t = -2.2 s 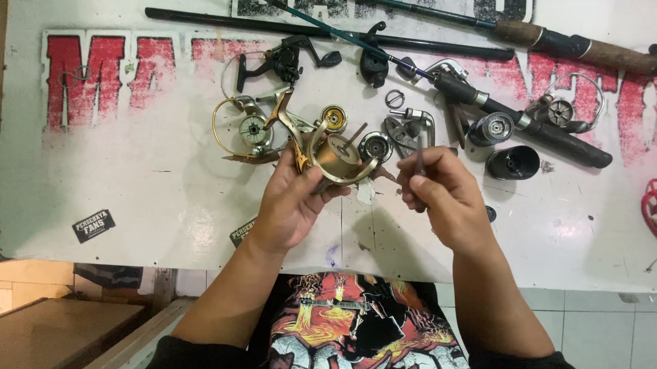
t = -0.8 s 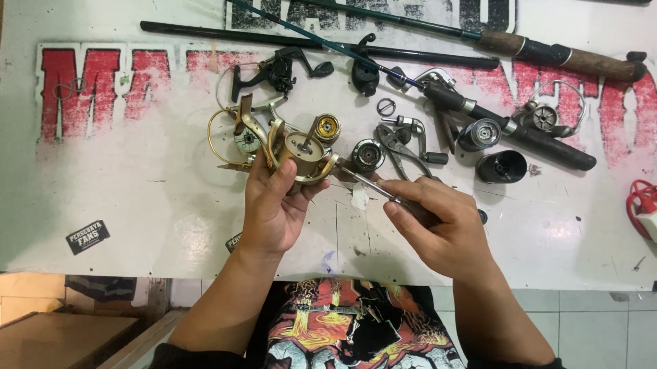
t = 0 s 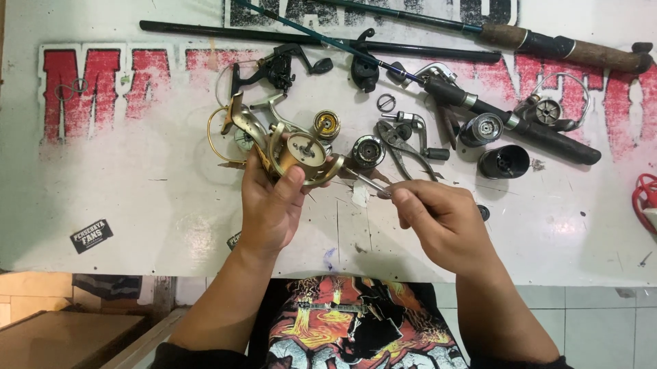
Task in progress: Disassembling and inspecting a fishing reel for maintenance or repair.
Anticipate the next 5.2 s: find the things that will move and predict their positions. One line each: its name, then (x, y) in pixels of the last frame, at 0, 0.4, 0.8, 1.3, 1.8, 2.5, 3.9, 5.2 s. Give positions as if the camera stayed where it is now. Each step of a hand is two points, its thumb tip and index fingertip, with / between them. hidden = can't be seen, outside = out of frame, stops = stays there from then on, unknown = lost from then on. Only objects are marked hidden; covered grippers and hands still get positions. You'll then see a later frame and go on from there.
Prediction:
gold spinning reel body: (295, 155) (294, 152) (294, 154) (289, 149) (333, 192) (315, 156) (296, 151) (346, 204)
small screwdriver: (384, 191) (385, 186) (381, 189) (378, 182) (386, 163) (374, 162) (382, 189) (404, 153)
left hand: (296, 170)/(283, 139) (294, 164)/(284, 137) (296, 169)/(285, 139) (299, 172)/(278, 133) (314, 167)/(341, 161) (315, 167)/(313, 138) (301, 163)/(288, 135) (333, 222)/(343, 174)
right hand: (395, 196)/(381, 199) (388, 191)/(383, 182) (389, 197)/(380, 195) (393, 186)/(382, 191) (373, 195)/(367, 151) (362, 191)/(364, 163) (386, 200)/(379, 185) (342, 225)/(350, 180)

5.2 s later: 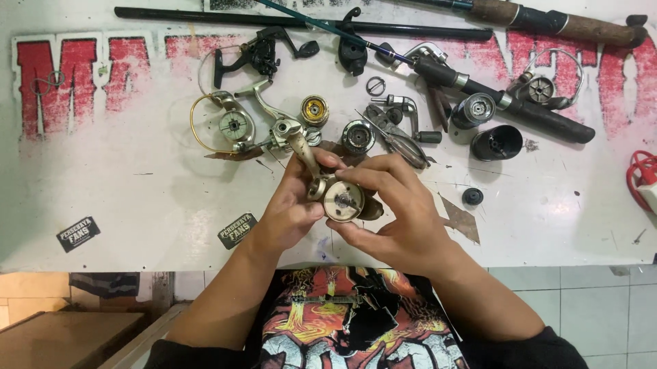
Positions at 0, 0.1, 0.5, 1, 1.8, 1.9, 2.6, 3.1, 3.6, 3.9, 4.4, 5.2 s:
gold spinning reel body: (335, 195) (335, 195) (339, 192) (350, 188) (335, 194) (335, 193) (325, 189) (324, 195) (324, 167) (341, 168) (342, 164) (239, 156)
left hand: (322, 214)/(332, 164) (324, 218)/(332, 165) (331, 220)/(327, 169) (335, 204)/(331, 164) (325, 229)/(333, 162) (322, 227)/(332, 163) (334, 218)/(318, 171) (351, 223)/(329, 181) (328, 188)/(314, 153) (344, 196)/(339, 142) (341, 191)/(338, 128) (241, 173)/(226, 128)
right hand: (332, 216)/(338, 170) (331, 215)/(339, 171) (337, 214)/(345, 170) (345, 214)/(359, 163) (336, 215)/(344, 171) (335, 212)/(342, 170) (340, 221)/(349, 187) (356, 194)/(351, 194) (358, 180)/(357, 150) (353, 196)/(359, 145) (352, 192)/(367, 148) (431, 150)/(440, 131)

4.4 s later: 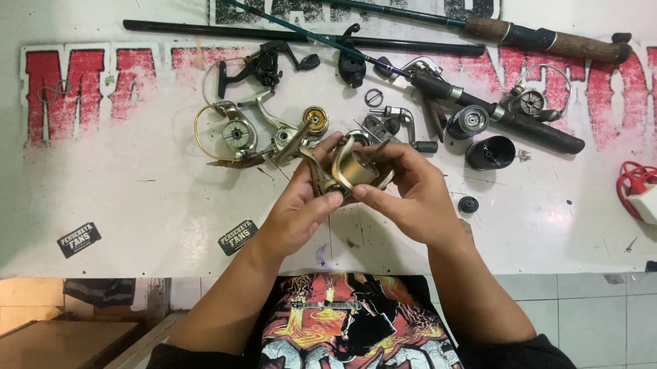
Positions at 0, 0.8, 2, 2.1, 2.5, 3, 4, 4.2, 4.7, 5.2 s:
gold spinning reel body: (341, 168) (241, 161) (314, 179) (314, 179) (314, 179) (315, 185) (307, 194) (306, 194) (305, 196) (311, 163)
black and silver spool: (356, 138) (356, 138) (361, 168) (361, 169) (363, 168) (355, 196) (344, 222) (343, 221) (343, 223) (343, 188)
left hand: (340, 195)/(337, 134) (243, 178)/(228, 134) (340, 209)/(315, 153) (339, 210)/(314, 153) (337, 205)/(316, 151) (329, 225)/(331, 160) (315, 235)/(311, 177) (313, 233)/(310, 176) (315, 235)/(309, 179) (305, 198)/(319, 149)
right hand: (351, 195)/(365, 153) (427, 155)/(435, 137) (366, 177)/(377, 135) (365, 176)/(378, 134) (366, 180)/(381, 138) (344, 224)/(368, 167) (342, 252)/(365, 211) (331, 248)/(364, 209) (324, 251)/(367, 215) (317, 212)/(353, 169)

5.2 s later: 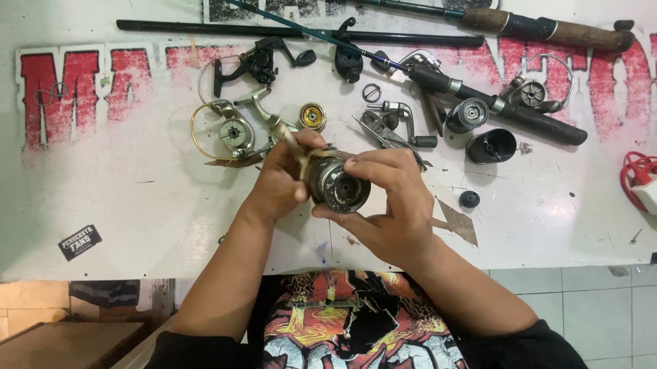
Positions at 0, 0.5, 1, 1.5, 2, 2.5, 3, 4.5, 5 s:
gold spinning reel body: (310, 161) (298, 158) (302, 163) (303, 163) (302, 162) (303, 163) (304, 162) (314, 168) (304, 174)
black and silver spool: (341, 186) (320, 187) (324, 202) (327, 199) (328, 199) (330, 198) (330, 197) (349, 160) (340, 175)
left hand: (304, 197)/(318, 147) (277, 196)/(310, 144) (303, 194)/(320, 146) (292, 204)/(318, 146) (290, 206)/(315, 147) (296, 207)/(317, 146) (298, 205)/(318, 144) (340, 193)/(324, 142) (330, 205)/(311, 154)
right hand: (316, 210)/(351, 167) (318, 210)/(327, 161) (319, 223)/(333, 181) (316, 214)/(340, 174) (315, 218)/(341, 175) (318, 217)/(344, 174) (318, 217)/(342, 171) (357, 180)/(366, 127) (337, 201)/(350, 138)

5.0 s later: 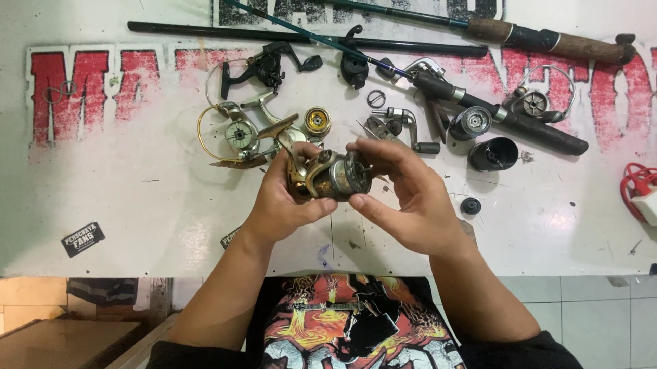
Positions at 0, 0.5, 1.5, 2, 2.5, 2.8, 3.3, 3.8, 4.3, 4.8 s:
gold spinning reel body: (310, 174) (305, 181) (301, 185) (303, 184) (302, 187) stops
black and silver spool: (347, 175) (342, 191) (334, 200) (330, 203) (330, 209) (330, 213) (326, 221) stops
left hand: (335, 205)/(316, 155) (332, 220)/(320, 162) (317, 231)/(317, 168) (303, 224)/(322, 172) (302, 225)/(319, 178) (302, 228)/(320, 178) (299, 231)/(316, 182) stops
right hand: (344, 201)/(357, 139) (339, 226)/(349, 158) (327, 237)/(339, 169) (325, 235)/(347, 177) (323, 247)/(350, 185) (323, 247)/(350, 187) (319, 253)/(344, 197) stops

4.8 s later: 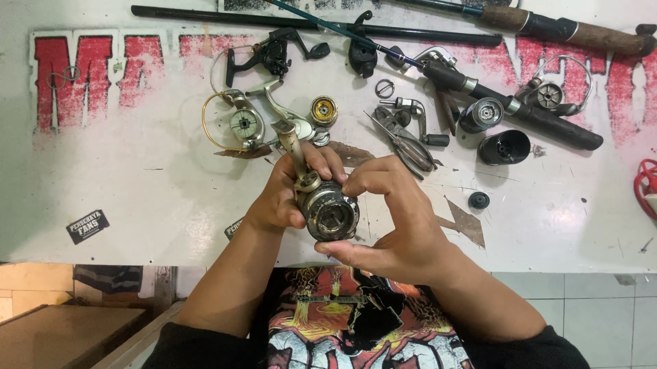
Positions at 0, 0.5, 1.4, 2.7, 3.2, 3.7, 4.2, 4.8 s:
gold spinning reel body: (306, 184) (310, 165) (321, 162) (318, 162) (324, 170) (320, 171) (268, 168) (275, 169)
small screwdriver: (400, 140) (400, 140) (400, 140) (400, 140) (400, 140) (400, 140) (400, 140) (381, 158)
black and silver spool: (331, 214) (344, 180) (358, 155) (349, 147) (352, 173) (351, 181) (294, 170) (302, 174)
left hand: (303, 225)/(321, 175) (316, 199)/(331, 154) (327, 186)/(332, 132) (294, 143)/(326, 134) (313, 148)/(335, 143) (328, 168)/(335, 138) (272, 172)/(271, 144) (280, 178)/(278, 149)
right hand: (322, 247)/(348, 190) (344, 212)/(362, 156) (375, 169)/(366, 126) (370, 157)/(377, 110) (360, 175)/(367, 144) (352, 186)/(367, 164) (436, 134)/(444, 118) (387, 170)/(388, 159)

